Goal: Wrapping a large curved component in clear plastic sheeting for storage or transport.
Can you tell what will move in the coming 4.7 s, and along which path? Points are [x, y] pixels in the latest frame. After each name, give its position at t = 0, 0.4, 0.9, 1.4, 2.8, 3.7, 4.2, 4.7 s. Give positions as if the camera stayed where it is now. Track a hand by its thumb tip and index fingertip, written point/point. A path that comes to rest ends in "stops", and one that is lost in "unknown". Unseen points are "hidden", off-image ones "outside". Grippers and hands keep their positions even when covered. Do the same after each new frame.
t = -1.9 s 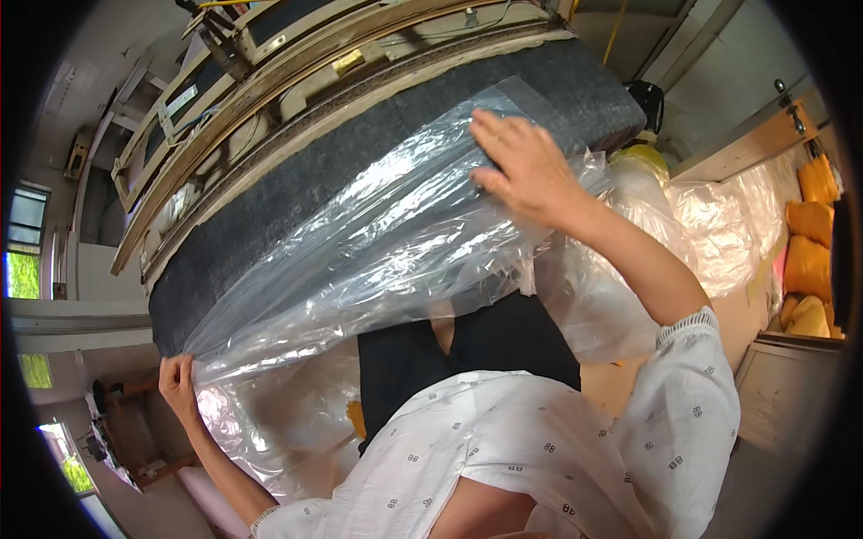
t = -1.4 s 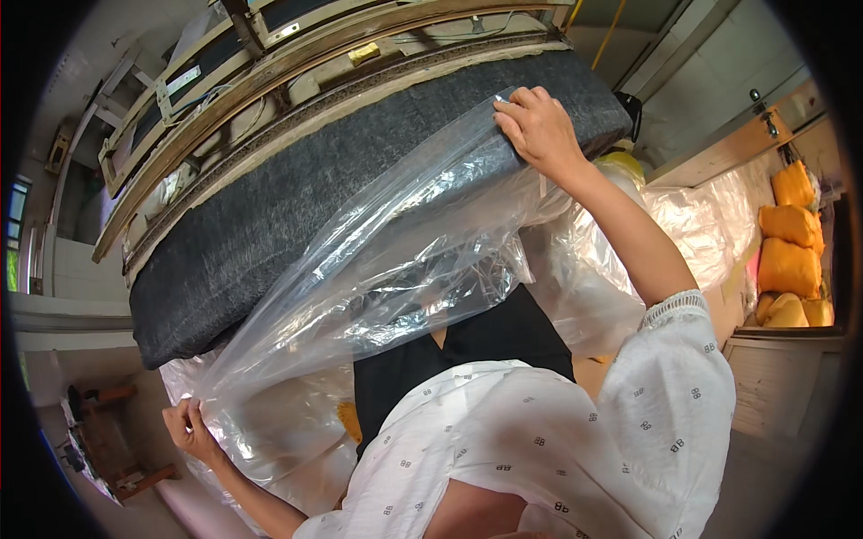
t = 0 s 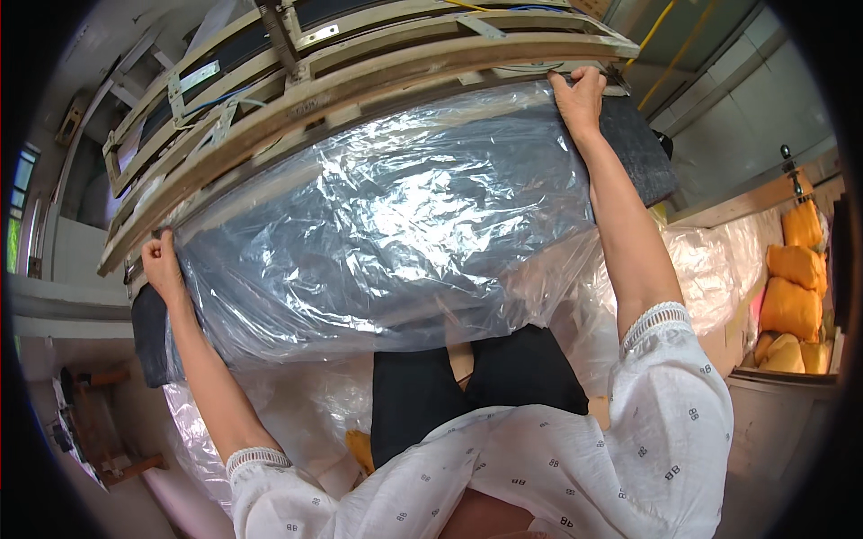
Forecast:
clear plastic sheet: [391, 222] [400, 223] [414, 251] [493, 302] [468, 298] [436, 244] [490, 237] [460, 205]
left hand: [165, 232]/[164, 245] [151, 246]/[158, 250] [162, 321]/[150, 309] [484, 347]/[491, 341] [125, 282]/[133, 290] [123, 310]/[118, 309] [262, 206]/[258, 185] [261, 196]/[252, 184]
right hand: [554, 76]/[577, 75] [581, 63]/[585, 73] [573, 126]/[576, 124] [594, 169]/[595, 162] [717, 227]/[714, 217] [615, 135]/[624, 113] [669, 194]/[673, 194] [603, 289]/[610, 294]

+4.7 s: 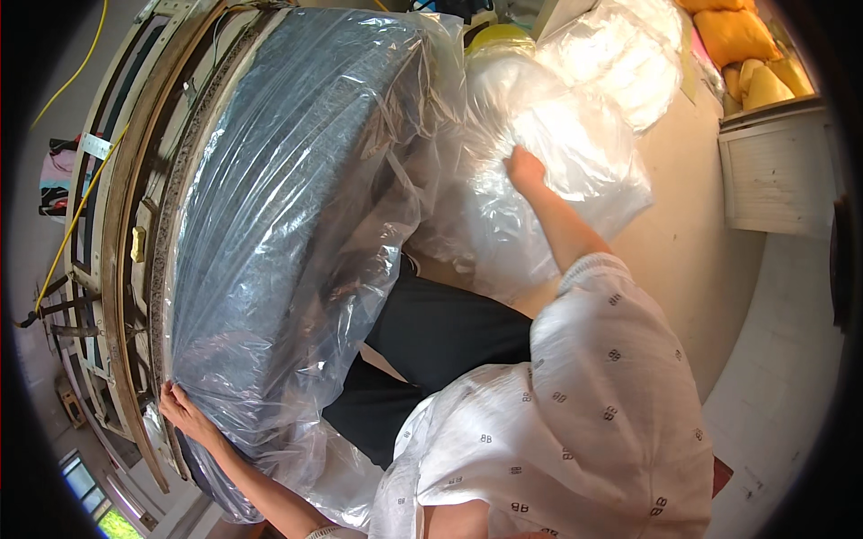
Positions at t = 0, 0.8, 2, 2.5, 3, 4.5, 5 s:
clear plastic sheet: [297, 229] [294, 213] [288, 222] [231, 327] [231, 327] [255, 379] [257, 423]
large clear plastic sheet: [533, 182] [521, 180] [548, 181] [505, 264] [308, 449] [413, 364] [413, 364]
left hand: [173, 389]/[165, 383] [172, 384]/[164, 378] [152, 379]/[166, 374] [433, 448]/[428, 436] [148, 531]/[126, 518] [203, 434]/[206, 435] [202, 487]/[203, 488]
right hand: [504, 161]/[516, 160] [500, 171]/[500, 173] [598, 149]/[592, 148] [562, 250]/[591, 218] [415, 531]/[392, 517] [277, 442]/[242, 431] [233, 468]/[215, 453]

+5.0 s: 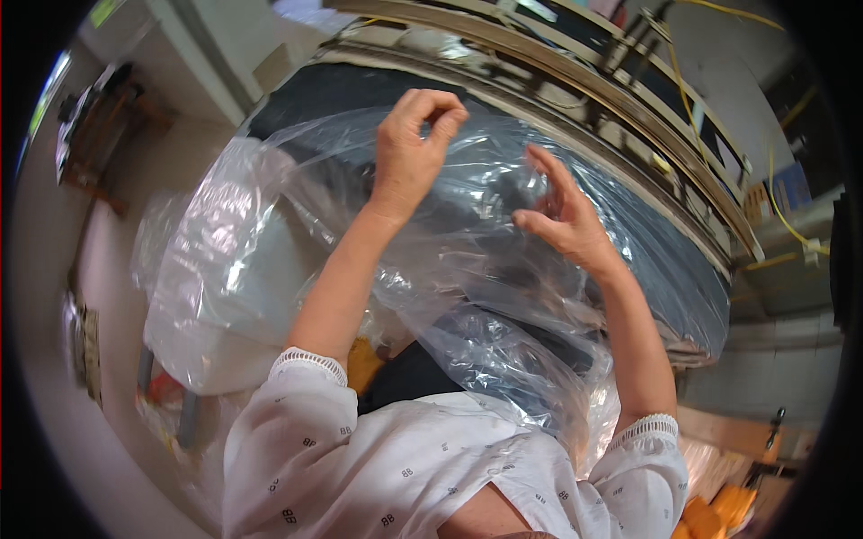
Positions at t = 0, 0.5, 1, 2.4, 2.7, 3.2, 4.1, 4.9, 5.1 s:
clear plastic sheet: [472, 209] [436, 203] [543, 231] [579, 268] [574, 288] [542, 219] [548, 225] [579, 233] [583, 246]
left hand: [464, 116]/[457, 113] [264, 159]/[263, 160] [235, 105]/[234, 105] [156, 88]/[159, 91] [139, 122]/[147, 121] [278, 50]/[284, 56] [347, 38]/[338, 49] [276, 35]/[272, 38] [214, 52]/[206, 52]
right hand: [535, 215]/[533, 183] [616, 242]/[615, 246] [612, 249]/[602, 246] [684, 305]/[694, 289] [693, 289]/[699, 284] [752, 277]/[753, 272] [736, 268]/[740, 279] [738, 292]/[739, 298] [712, 306]/[726, 296]

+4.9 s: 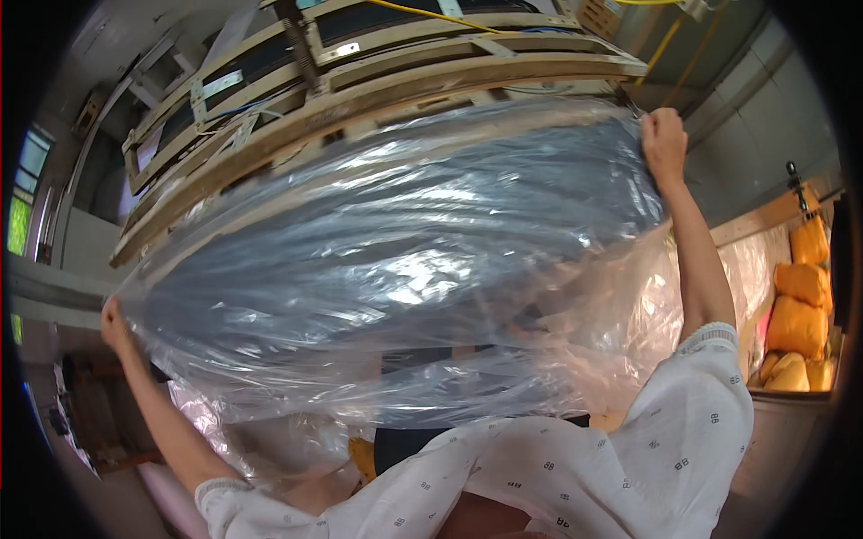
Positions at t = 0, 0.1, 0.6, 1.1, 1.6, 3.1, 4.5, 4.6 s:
clear plastic sheet: [411, 243] [419, 258] [485, 269] [463, 295] [467, 299] [427, 248] [413, 229] [406, 237]
left hand: [116, 301]/[118, 300] [101, 345]/[98, 347] [316, 251]/[307, 252] [168, 380]/[166, 378] [218, 393]/[214, 396] [140, 339]/[140, 329] [154, 272]/[157, 267] [165, 288]/[168, 282]
right hand: [643, 120]/[650, 123] [625, 164]/[632, 138] [625, 176]/[633, 151] [607, 218]/[613, 195] [609, 161]/[609, 157] [605, 86]/[604, 86] [567, 117]/[575, 125] [576, 136]/[583, 137]

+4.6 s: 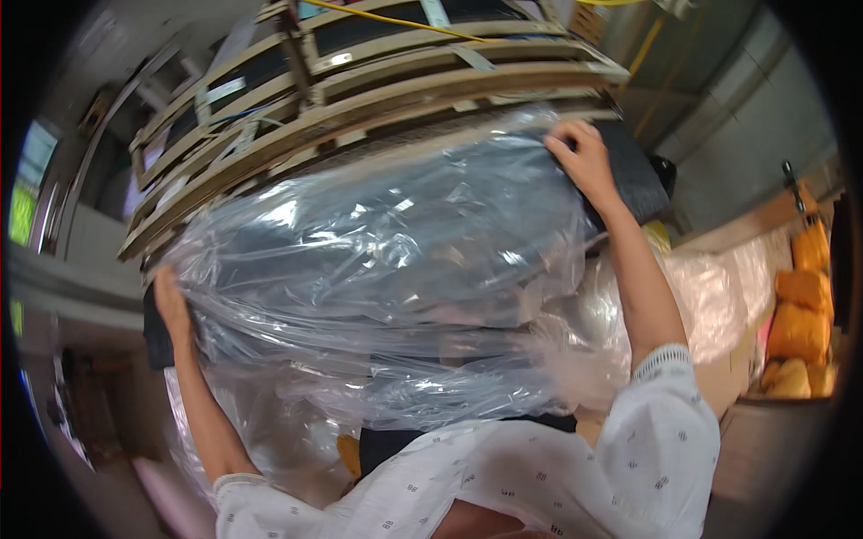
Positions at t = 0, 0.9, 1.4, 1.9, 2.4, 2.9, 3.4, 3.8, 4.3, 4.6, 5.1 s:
clear plastic sheet: [391, 236] [312, 297] [326, 274] [275, 324] [322, 344] [363, 306] [363, 306] [363, 306] [363, 306] hidden hidden
large clear plastic sheet: [465, 393] [413, 387] [389, 412] [509, 275] [492, 399] [506, 355] [444, 420] [306, 484] [454, 384] [490, 372] [474, 274]
left hand: [170, 276]/[173, 271] [296, 405]/[264, 400] [282, 400]/[267, 385] [260, 456]/[241, 426] [442, 462]/[443, 429] [422, 388]/[433, 369] [362, 412]/[356, 419] unknown
right hand: [556, 141]/[564, 143] [479, 224]/[462, 191] [366, 377]/[343, 361] [513, 48]/[510, 27] [402, 388]/[386, 365] [449, 401]/[438, 383] [431, 438]/[444, 404] [441, 468]/[455, 441] [701, 386]/[703, 379] [810, 244]/[811, 231] [621, 160]/[622, 145]

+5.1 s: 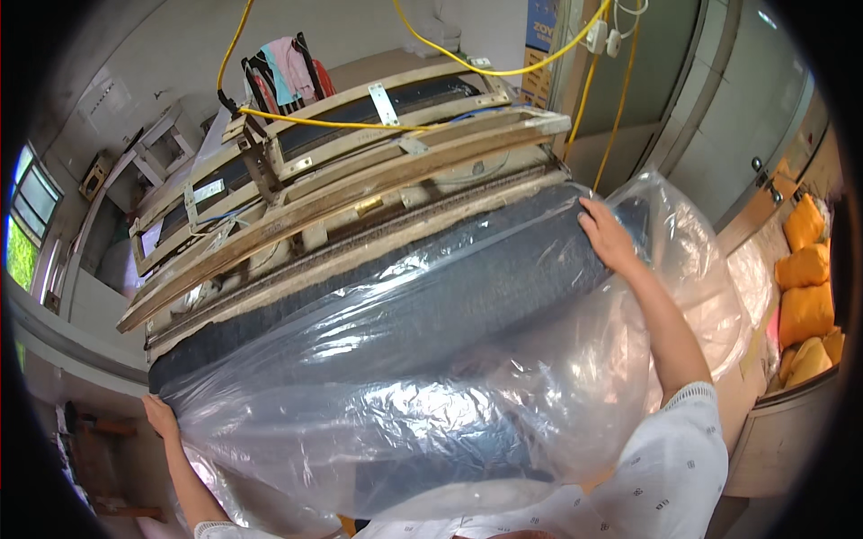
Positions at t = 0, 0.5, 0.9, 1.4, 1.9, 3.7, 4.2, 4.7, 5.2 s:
large clear plastic sheet: [445, 357] [359, 389] [295, 428] [305, 416] [328, 412] [338, 477] [437, 458] [422, 387] [398, 371]
left hand: [151, 394]/[150, 397] [161, 345]/[166, 350] [157, 352]/[161, 349] [145, 358]/[146, 356] [142, 361]/[142, 360] [150, 342]/[149, 342] [146, 363]/[146, 363] [145, 394]/[142, 392] [145, 398]/[143, 397]
right hand: [585, 220]/[585, 203] [571, 165]/[576, 160] [306, 484]/[294, 480] [273, 467]/[276, 465] [284, 472]/[285, 459] [733, 289]/[721, 253] [802, 275]/[814, 237] [587, 239]/[599, 221] [538, 206]/[544, 198]

